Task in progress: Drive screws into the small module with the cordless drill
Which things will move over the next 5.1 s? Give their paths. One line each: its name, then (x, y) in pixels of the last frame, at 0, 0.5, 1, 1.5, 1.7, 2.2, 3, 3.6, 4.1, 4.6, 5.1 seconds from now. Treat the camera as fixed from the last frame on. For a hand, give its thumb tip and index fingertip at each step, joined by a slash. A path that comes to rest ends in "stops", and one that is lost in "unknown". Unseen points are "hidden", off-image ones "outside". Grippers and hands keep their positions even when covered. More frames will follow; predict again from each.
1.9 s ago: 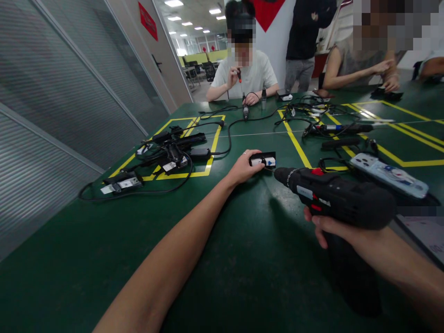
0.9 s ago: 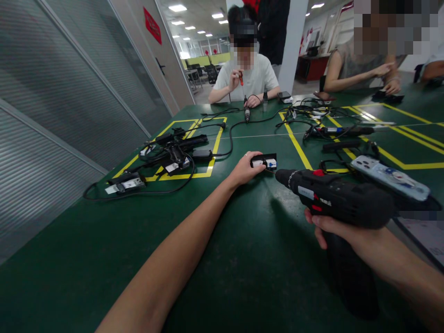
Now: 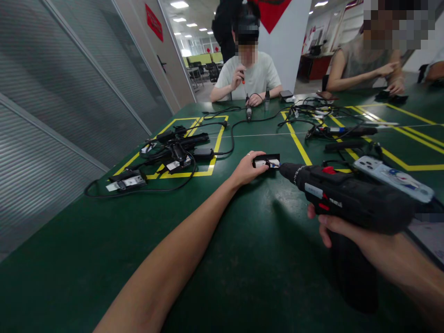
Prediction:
right hand: (318, 210)/(315, 221) (316, 212)/(328, 242) (316, 211)/(323, 236) (314, 213)/(315, 226) (314, 211)/(317, 229) (314, 214)/(325, 238) (315, 213)/(321, 232) (313, 213)/(322, 236) (314, 212)/(318, 229) (314, 213)/(317, 225) (315, 214)/(330, 243)

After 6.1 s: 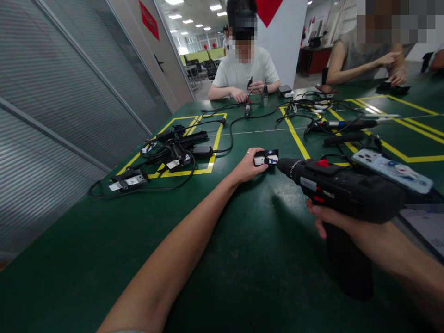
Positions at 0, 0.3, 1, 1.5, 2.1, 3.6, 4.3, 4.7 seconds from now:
right hand: (309, 205)/(325, 233) (309, 204)/(323, 231) (311, 205)/(321, 229) (310, 207)/(324, 233) (309, 206)/(323, 230) (310, 208)/(324, 233) (309, 205)/(309, 215) (310, 206)/(325, 235)

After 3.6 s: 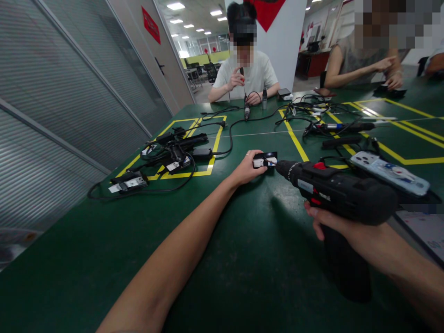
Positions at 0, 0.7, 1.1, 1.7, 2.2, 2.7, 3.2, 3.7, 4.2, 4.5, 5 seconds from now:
right hand: (308, 209)/(322, 234) (307, 207)/(307, 216) (308, 208)/(323, 236) (309, 208)/(323, 236) (308, 209)/(322, 237) (307, 208)/(314, 226) (308, 207)/(311, 224) (308, 207)/(319, 232) (308, 208)/(317, 227) stops

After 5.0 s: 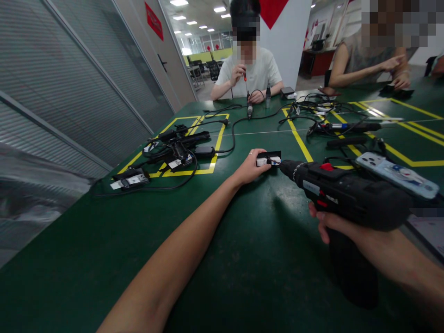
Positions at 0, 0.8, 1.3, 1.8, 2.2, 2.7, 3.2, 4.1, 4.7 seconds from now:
right hand: (316, 210)/(321, 230) (315, 209)/(327, 236) (315, 208)/(326, 232) (315, 209)/(324, 233) (314, 208)/(327, 236) (315, 209)/(316, 221) (315, 208)/(326, 234) (315, 208)/(324, 233) (314, 208)/(327, 237)

